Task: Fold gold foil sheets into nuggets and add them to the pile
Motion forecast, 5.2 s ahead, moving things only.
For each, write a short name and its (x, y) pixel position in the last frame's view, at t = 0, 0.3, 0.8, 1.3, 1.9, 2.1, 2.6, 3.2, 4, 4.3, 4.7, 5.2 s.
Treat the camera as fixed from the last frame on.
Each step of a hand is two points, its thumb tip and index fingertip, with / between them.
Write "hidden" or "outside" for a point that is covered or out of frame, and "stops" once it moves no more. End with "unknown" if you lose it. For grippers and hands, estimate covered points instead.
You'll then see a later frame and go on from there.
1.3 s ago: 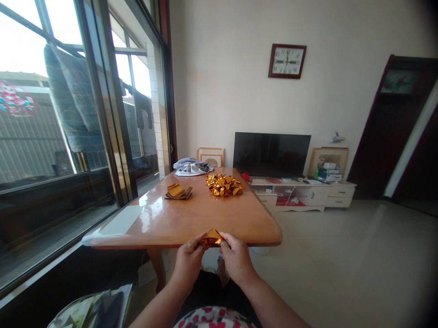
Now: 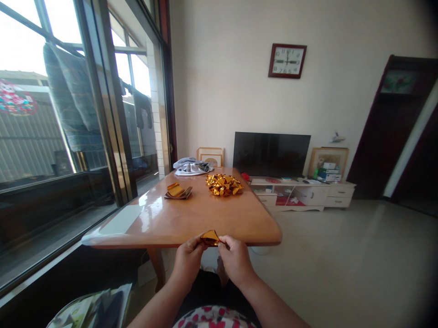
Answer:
left hand: (208, 245)/(211, 235) (208, 246)/(212, 237) (208, 246)/(212, 241) (206, 248)/(213, 242) (209, 240)/(214, 243) (207, 237)/(214, 241) (197, 230)/(206, 239) (200, 229)/(211, 239) (202, 232)/(213, 241) (203, 232)/(213, 241) (201, 232)/(211, 240) (198, 231)/(208, 232)
right hand: (221, 244)/(215, 241) (222, 243)/(216, 242) (219, 245)/(214, 246) (222, 244)/(219, 250) (224, 247)/(222, 240) (220, 248)/(219, 242) (214, 254)/(211, 243) (215, 253)/(213, 253) (218, 249)/(217, 253) (219, 249)/(217, 254) (218, 250)/(215, 254) (220, 240)/(221, 255)

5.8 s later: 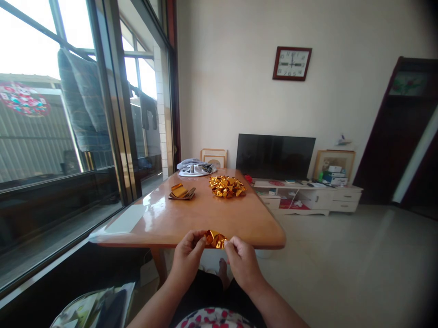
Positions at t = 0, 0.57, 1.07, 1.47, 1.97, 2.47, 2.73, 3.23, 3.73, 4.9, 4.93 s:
folded gold foil nugget: (215, 240) (217, 241) (218, 242) (220, 240) (216, 245) (220, 239) (222, 230) (223, 221) (216, 209) hidden hidden
left hand: (211, 238)/(208, 233) (209, 241)/(211, 233) (211, 243)/(214, 235) (215, 246)/(212, 229) (221, 255)/(218, 235) (220, 251)/(219, 234) (212, 226)/(211, 223) (216, 223)/(217, 223) (210, 210)/(208, 211) unknown

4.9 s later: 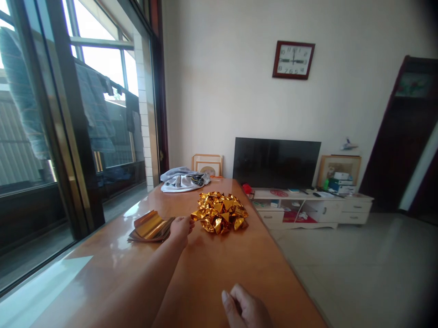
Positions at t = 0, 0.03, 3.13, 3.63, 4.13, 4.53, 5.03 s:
white-backed gold foil sheet: (149, 224) (149, 224) (161, 218) (201, 249) (214, 272) (214, 275) (218, 284)

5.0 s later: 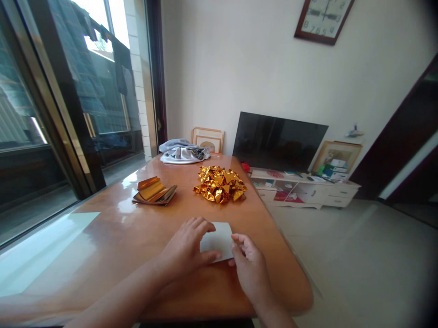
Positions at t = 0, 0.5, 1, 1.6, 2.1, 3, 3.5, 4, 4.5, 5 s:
left hand: (215, 252)/(213, 233) (212, 258)/(211, 261) (208, 262)/(206, 268) (203, 254)/(208, 253) (200, 254)/(206, 249) (200, 252)/(204, 247) (206, 258)/(214, 255) (211, 271)/(211, 270) (223, 282)/(217, 273) (229, 288)/(220, 271)
right hand: (233, 242)/(230, 237) (233, 242)/(230, 239) (227, 268)/(222, 264) (228, 253)/(230, 263) (228, 253)/(230, 260) (225, 253)/(231, 258) (225, 252)/(231, 257) (228, 250)/(233, 252) (237, 248)/(236, 250) (230, 250)/(234, 250)

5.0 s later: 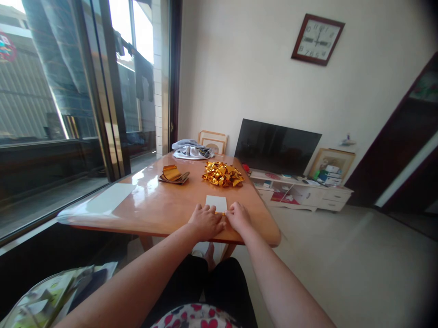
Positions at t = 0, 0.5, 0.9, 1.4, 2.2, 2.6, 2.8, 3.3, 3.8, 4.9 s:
left hand: (226, 224)/(221, 220) (215, 224)/(210, 220) (213, 220)/(209, 220) (210, 219)/(209, 217) (213, 208)/(214, 210) (216, 210)/(218, 212) (212, 210)/(213, 212) (212, 213)/(214, 214) (207, 214)/(207, 215) unknown
right hand: (228, 212)/(231, 212) (228, 212)/(231, 212) (234, 212)/(231, 212) (228, 212)/(229, 215) (231, 208)/(229, 207) (224, 212)/(222, 212) (231, 213)/(228, 214) (226, 214)/(223, 215) (226, 216)/(223, 217) (220, 216)/(219, 210)

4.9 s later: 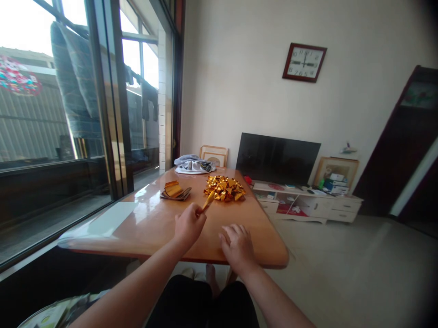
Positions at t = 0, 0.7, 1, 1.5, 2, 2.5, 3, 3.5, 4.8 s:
right hand: (223, 235)/(221, 228) (224, 232)/(222, 236) (226, 230)/(226, 235) (225, 227)/(228, 232) (227, 230)/(229, 233) (228, 231)/(228, 233) (229, 231)/(229, 233) (230, 229)/(228, 227) (217, 238)/(221, 230)

